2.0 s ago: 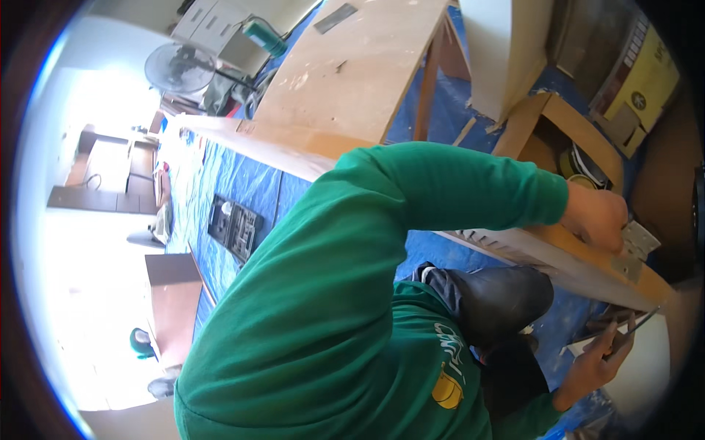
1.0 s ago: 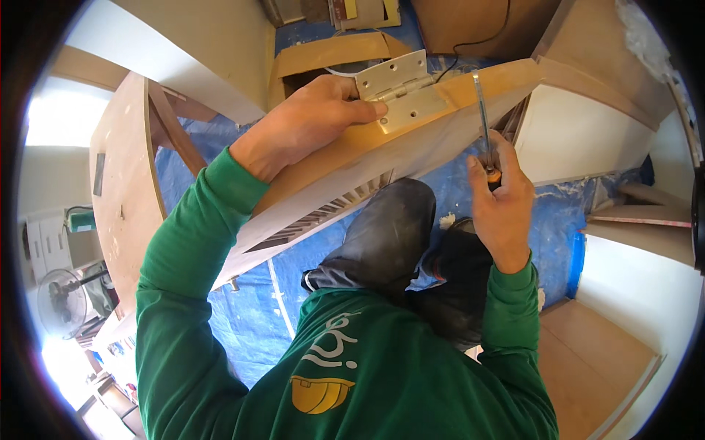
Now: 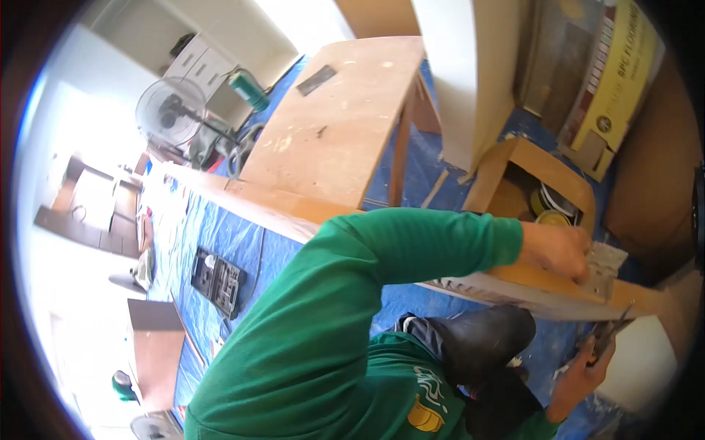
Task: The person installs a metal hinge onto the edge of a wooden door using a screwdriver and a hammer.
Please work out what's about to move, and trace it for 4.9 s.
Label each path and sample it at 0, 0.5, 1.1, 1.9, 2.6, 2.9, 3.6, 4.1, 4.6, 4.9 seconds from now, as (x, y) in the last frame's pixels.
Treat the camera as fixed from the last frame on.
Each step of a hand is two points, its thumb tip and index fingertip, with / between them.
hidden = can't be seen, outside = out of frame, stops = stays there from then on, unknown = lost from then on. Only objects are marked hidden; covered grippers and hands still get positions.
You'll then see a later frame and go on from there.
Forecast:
wooden louvered door: (314, 220) (465, 263) (494, 270) (493, 269) (485, 267) stops
black and orange screwdriver: (606, 339) (607, 325) (602, 334) stops
left hand: (579, 282)/(574, 268) (575, 260)/(586, 251) (599, 249)/(584, 263) (598, 245)/(591, 252) (600, 195)/(590, 238) (601, 193)/(592, 239) (602, 203)/(593, 240) (598, 224)/(590, 242) (593, 236)/(588, 244) (591, 243)/(585, 249)
right hand: (594, 341)/(609, 328) (594, 325)/(611, 314) (593, 333)/(610, 320) stops

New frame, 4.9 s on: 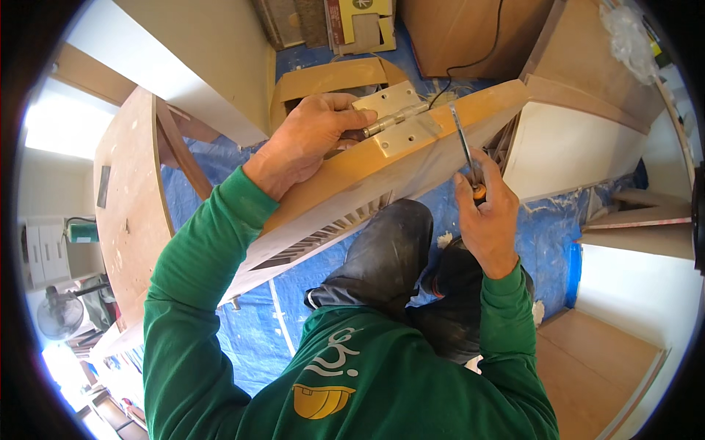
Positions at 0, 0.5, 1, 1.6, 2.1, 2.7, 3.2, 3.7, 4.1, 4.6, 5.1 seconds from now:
wooden louvered door: (286, 225) (327, 240) (374, 250) (351, 240) (333, 255) (328, 259) (319, 260) (330, 256) (327, 259) (324, 258) (317, 245)
metal butt hinge: (398, 118) (389, 130) (414, 176) (426, 166) (431, 166) stops
black and orange screwdriver: (474, 173) (477, 174) (473, 185) (527, 203) (521, 181) (520, 181) (519, 180) (519, 181) (517, 182) (518, 187) (525, 178)
left hand: (372, 111)/(376, 120) (357, 136)/(356, 144) (380, 174)/(377, 180) (396, 160)/(399, 167) (398, 160)/(401, 171) (392, 149)/(404, 159) (393, 166)/(397, 172) (393, 157)/(396, 157) (397, 163)/(399, 157) (402, 178)/(408, 162) (340, 279)/(332, 232)
right hand: (462, 179)/(470, 153) (469, 187)/(492, 150) (460, 198)/(473, 166) (545, 176)/(526, 171) (537, 159)/(518, 148) (536, 159)/(518, 147) (535, 159)/(517, 148) (533, 160)/(514, 148) (530, 160)/(511, 147) (527, 165)/(510, 153) (506, 173)/(500, 158)

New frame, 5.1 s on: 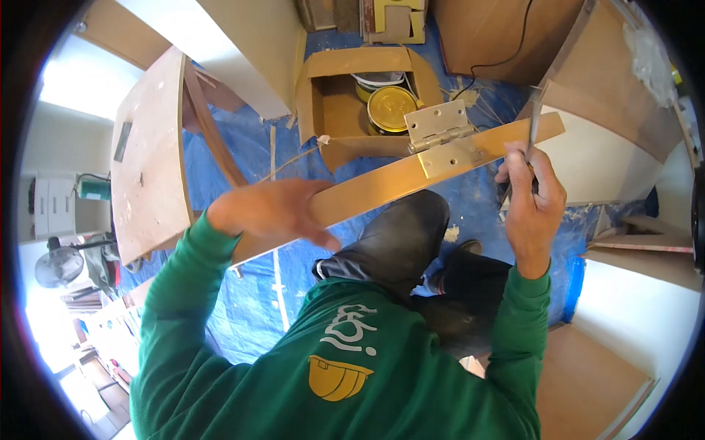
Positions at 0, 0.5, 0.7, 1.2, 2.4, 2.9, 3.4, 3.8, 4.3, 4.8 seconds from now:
wooden louvered door: (319, 209) (303, 228) (307, 220) (353, 200) (298, 220) (294, 221) (297, 218) (290, 227) (292, 226) (303, 226)
metal butt hinge: (442, 139) (442, 139) (442, 139) (442, 139) (436, 132) (434, 131) (435, 132) (436, 136) (436, 134) (431, 128)
black and orange screwdriver: (524, 159) (410, 180) (580, 220) (429, 338) hidden hidden hidden hidden hidden hidden
claw hammer with wooden handle: hidden hidden hidden hidden (529, 244) (398, 232) (401, 230) (365, 264) (371, 253) (511, 223)
left hand: (337, 243)/(336, 200) (308, 261)/(321, 211) (311, 251)/(322, 204) (313, 141)/(326, 154) (420, 100)/(426, 110) (422, 102)/(423, 117) (419, 103)/(418, 118) (418, 105)/(421, 120) (418, 104)/(423, 119) (416, 132)/(415, 129)
right hand: (506, 153)/(502, 140) (424, 190)/(406, 152) (558, 211)/(557, 198) (435, 332)/(437, 334) (511, 277)/(529, 256) (390, 257)/(386, 206) (391, 254)/(394, 210) (374, 271)/(370, 224) (384, 264)/(385, 216) (508, 241)/(505, 206)

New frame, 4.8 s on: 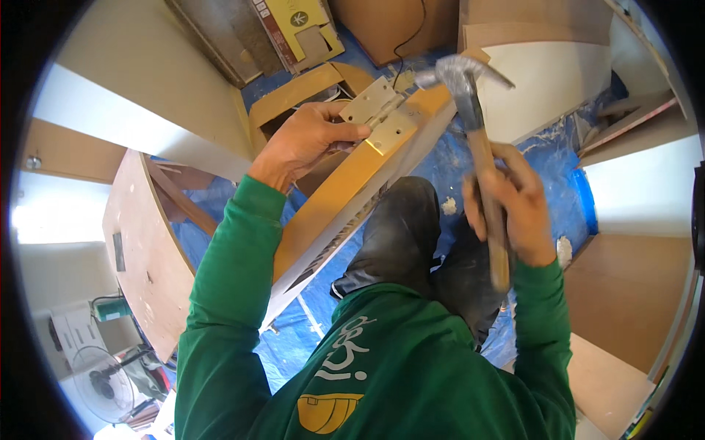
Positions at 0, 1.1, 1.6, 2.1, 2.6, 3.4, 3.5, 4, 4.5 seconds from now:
wooden louvered door: (308, 247) (321, 228) (372, 206) (349, 216) (380, 193) (359, 204) (350, 208) (325, 225) (323, 226)
metal butt hinge: (380, 115) (380, 115) (350, 119) (369, 121) (353, 115) (368, 119) (372, 121) (377, 120) (382, 118)
claw hammer with wooden handle: (483, 159) (488, 121) (467, 143) (505, 133) (458, 130) (463, 138) (464, 133) (459, 137) (457, 138)
left hand: (368, 125)/(368, 123) (378, 130)/(369, 120) (363, 121)/(354, 111) (363, 121)/(358, 123) (358, 109)/(351, 111) (364, 116)/(348, 112) (372, 116)/(357, 116) (377, 120)/(364, 119) (377, 114)/(368, 110)
right hand: (486, 174)/(472, 148) (476, 109)/(473, 109) (457, 144)/(466, 134) (490, 120)/(492, 134) (445, 135)/(459, 140) (438, 152)/(445, 144) (446, 138)/(453, 144) (437, 138)/(447, 147) (434, 139)/(446, 149)

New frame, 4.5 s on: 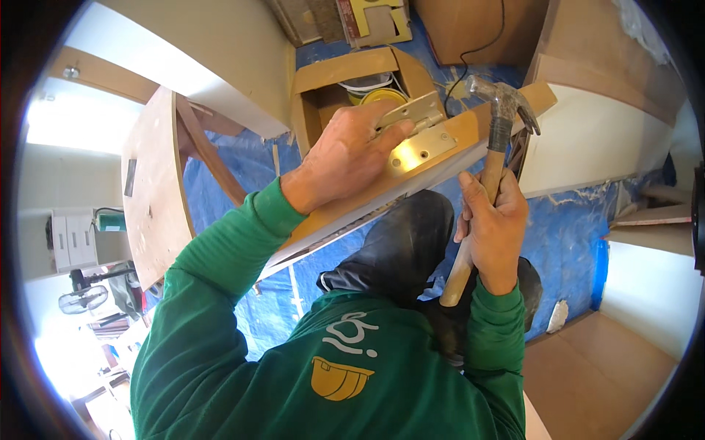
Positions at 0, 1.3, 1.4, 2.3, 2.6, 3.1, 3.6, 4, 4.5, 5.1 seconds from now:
wooden louvered door: (314, 229) (330, 223) (340, 224) (362, 174) (410, 167) (398, 170) (407, 170) (306, 214) (287, 244) (262, 270)
metal butt hinge: (416, 130) (420, 132) (418, 123) (410, 116) (408, 120) (404, 126) (396, 154) (468, 242) stops
black and orange screwdriver: (498, 331) (498, 331) (498, 331) (498, 331) (488, 320) (509, 315) (535, 307) (559, 299) (648, 253) (692, 161)
claw hammer with wooden handle: (490, 181) (527, 180) (591, 241) (446, 333) hidden hidden hidden (548, 329) (610, 314) (661, 252)
left hand: (410, 126)/(404, 116) (405, 122)/(397, 113) (394, 126)/(390, 116) (327, 124)/(314, 93) (374, 161)/(375, 102) (386, 177)/(355, 132) (396, 196)/(376, 142) (412, 192)/(379, 152) (436, 209)/(401, 180) (452, 220)/(410, 186)
right hand: (465, 174)/(475, 188) (515, 171)/(518, 185) (592, 197)/(586, 208) (456, 321)/(461, 326) (474, 334)/(475, 335) (452, 308)/(456, 310) (463, 312)/(469, 313) (528, 327)/(535, 324) (608, 312)/(609, 299) (670, 254)/(621, 232)

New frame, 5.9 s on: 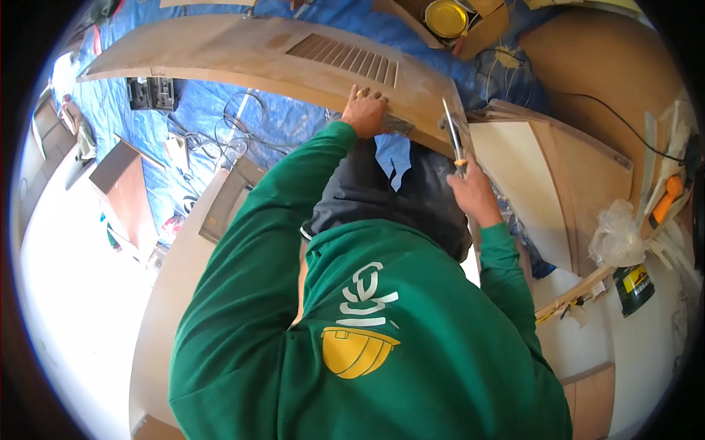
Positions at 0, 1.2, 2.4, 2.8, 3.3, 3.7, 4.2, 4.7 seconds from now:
wooden louvered door: (281, 60) (319, 71) (309, 76) stops
black and orange screwdriver: (458, 154) (286, 118) (287, 111) stops
claw hammer with wooden handle: (463, 170) (455, 138) (437, 113) (439, 108) (430, 119) (431, 123) (448, 103) (463, 103)
left hand: (392, 126)/(387, 97) (289, 72)/(279, 87) (286, 72)/(284, 88) stops
right hand: (452, 177)/(463, 153) (454, 128)/(454, 147) (436, 107)/(444, 127) (427, 100)/(440, 121) (436, 91)/(446, 110) (435, 99)/(447, 116) (439, 97)/(448, 109) (455, 102)/(459, 115)

